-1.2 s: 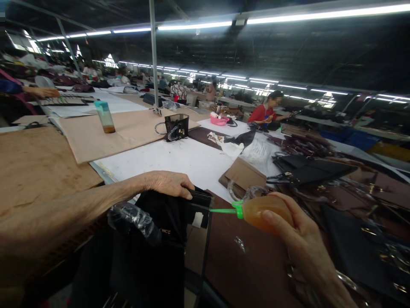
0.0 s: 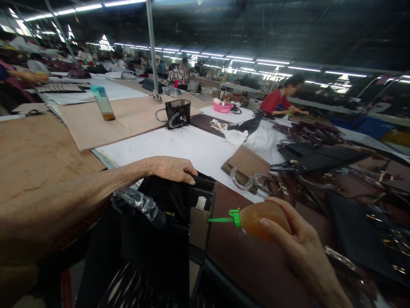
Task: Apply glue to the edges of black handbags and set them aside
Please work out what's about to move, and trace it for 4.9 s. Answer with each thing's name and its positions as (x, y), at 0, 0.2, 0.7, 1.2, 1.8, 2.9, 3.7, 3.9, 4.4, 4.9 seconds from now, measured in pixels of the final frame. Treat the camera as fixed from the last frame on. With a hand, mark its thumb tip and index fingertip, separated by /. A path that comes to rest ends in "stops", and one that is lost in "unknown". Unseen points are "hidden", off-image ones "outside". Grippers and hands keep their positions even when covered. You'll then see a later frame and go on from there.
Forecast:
glue squeeze bottle with green nozzle: (261, 221) (259, 228) (254, 242) (258, 236) (253, 211) (249, 220) (250, 221) (248, 225) (250, 225) (248, 231)
black handbag with plastic-wrapped handles: (163, 233) (163, 232) (163, 230) (170, 217) (185, 205) (184, 217) (181, 221) (181, 222) (180, 226) (179, 229)
left hand: (194, 184)/(192, 189) (194, 185)/(194, 189) (195, 185)/(193, 189) (202, 174)/(199, 179) (207, 186)/(204, 185) (203, 199)/(200, 197) (200, 203)/(199, 201) (199, 205)/(197, 203) (198, 209)/(196, 207) (197, 210)/(195, 208)
right hand: (264, 216)/(266, 202) (261, 224)/(262, 211) (253, 237)/(255, 222) (260, 229)/(261, 218) (257, 208)/(258, 200) (252, 212)/(249, 210) (252, 214)/(251, 213) (251, 218)/(249, 216) (252, 218)/(250, 217) (251, 222)/(248, 222)

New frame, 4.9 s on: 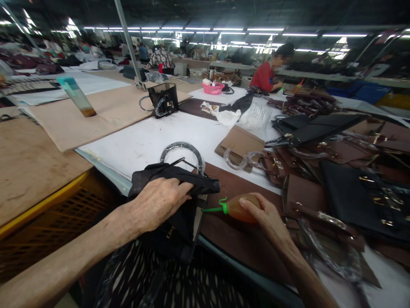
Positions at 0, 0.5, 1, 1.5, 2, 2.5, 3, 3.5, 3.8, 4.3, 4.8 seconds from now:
glue squeeze bottle with green nozzle: (242, 208) (244, 217) (243, 229) (245, 241) (250, 240) (249, 247) (247, 235) (243, 214) (241, 210) (317, 184) (368, 196)
black handbag with plastic-wrapped handles: (168, 216) (168, 216) (168, 216) (167, 215) (167, 215) (167, 213) (168, 213) (169, 207) (170, 201) (169, 191) (173, 178)
left hand: (186, 196)/(184, 193) (186, 195)/(184, 192) (186, 195)/(184, 191) (186, 196)/(184, 191) (186, 195)/(184, 190) (186, 195)/(183, 191) (187, 194)/(184, 192) (188, 187)/(185, 184) (189, 182)/(186, 177) (187, 174)/(189, 167) (185, 161)/(191, 160)
right hand: (244, 200)/(242, 200) (244, 207)/(241, 209) (244, 217)/(239, 217) (245, 229)/(241, 229) (252, 227)/(246, 226) (250, 234)/(245, 233) (250, 226)/(249, 221) (243, 212)/(250, 203) (238, 212)/(249, 197) (347, 172)/(319, 170) (387, 197)/(353, 180)

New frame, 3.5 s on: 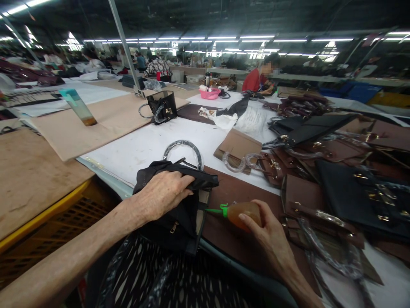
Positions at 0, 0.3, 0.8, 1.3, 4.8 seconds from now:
glue squeeze bottle with green nozzle: (243, 216) (241, 211) (309, 182) (358, 192) (226, 133)
black handbag with plastic-wrapped handles: (170, 210) (171, 205) (171, 195) (174, 182) (179, 195)
left hand: (188, 190)/(186, 188) (189, 185)/(187, 181) (187, 178)/(189, 171) (184, 166)/(190, 164) unknown
right hand: (243, 213)/(250, 204) (238, 213)/(248, 198) (335, 169)/(311, 169) (375, 192)/(343, 178) (238, 119)/(224, 120)

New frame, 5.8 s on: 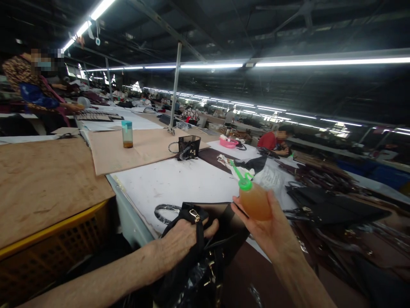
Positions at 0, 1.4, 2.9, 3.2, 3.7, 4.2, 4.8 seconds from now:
glue squeeze bottle with green nozzle: (254, 200) (251, 200) (256, 217) (256, 215) (286, 239) (319, 285) (304, 277)
black handbag with plastic-wrapped handles: (204, 246) (201, 249) (213, 249) (213, 249) (213, 234) (183, 277) (180, 284)
right hand: (269, 190)/(253, 187) (263, 188)/(249, 185) (265, 201)/(246, 198) (267, 200)/(251, 197) (297, 223)/(275, 225) (331, 283)/(323, 261) (309, 279)/(311, 257)

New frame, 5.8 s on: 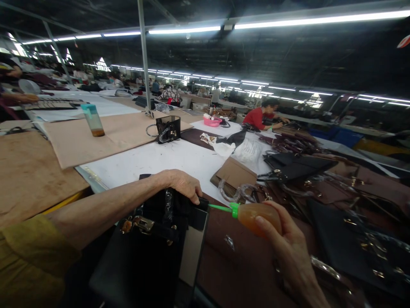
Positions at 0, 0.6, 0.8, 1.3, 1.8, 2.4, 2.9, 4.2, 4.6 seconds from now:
glue squeeze bottle with green nozzle: (258, 218) (258, 218) (259, 211) (257, 211) (252, 220) (243, 235) (239, 247) (238, 225) (236, 231)
black handbag with plastic-wrapped handles: (155, 244) (164, 234) (169, 219) (169, 218) (170, 219) (168, 219) (167, 219) (164, 224) (163, 230)
left hand: (196, 204)/(197, 206) (201, 195)/(201, 197) (205, 191)/(203, 191) (206, 192)/(204, 191) (204, 194)/(203, 192) (204, 195)/(202, 192) (204, 197)/(202, 194) (199, 209)/(200, 203) (196, 216)/(199, 208)
right hand: (260, 216)/(263, 204) (260, 213)/(262, 203) (261, 205)/(264, 198) (260, 204)/(263, 200) (254, 214)/(257, 206) (245, 229)/(248, 220) (240, 243)/(243, 233) (240, 220)/(241, 217) (237, 225)/(238, 221)

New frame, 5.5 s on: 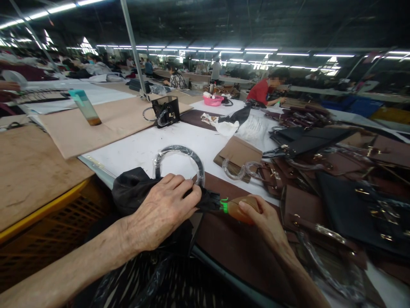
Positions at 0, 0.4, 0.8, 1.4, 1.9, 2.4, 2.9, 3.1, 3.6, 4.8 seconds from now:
glue squeeze bottle with green nozzle: (242, 210) (240, 213) (239, 213) (240, 215) (239, 221) (238, 231) (238, 238) (238, 243) (243, 247) (246, 245)
black handbag with plastic-wrapped handles: (163, 218) (161, 222) (162, 223) (161, 224) (161, 226) (159, 228) (158, 228) (158, 228) (157, 229) (155, 222)
left hand: (194, 204)/(199, 194) (193, 208)/(198, 198) (191, 211)/(199, 200) (191, 214)/(199, 203) (189, 216)/(199, 202) (190, 217)/(199, 203) (191, 216)/(198, 204) (193, 214)/(198, 203) (192, 214)/(197, 203) (193, 208)/(198, 197)
right hand: (243, 204)/(243, 200) (241, 204)/(240, 203) (240, 205)/(239, 205) (242, 205)/(240, 206) (240, 211)/(237, 211) (239, 218)/(235, 219) (238, 225)/(234, 228) (238, 229)/(234, 233) (244, 232)/(236, 236) (247, 239)/(248, 231)

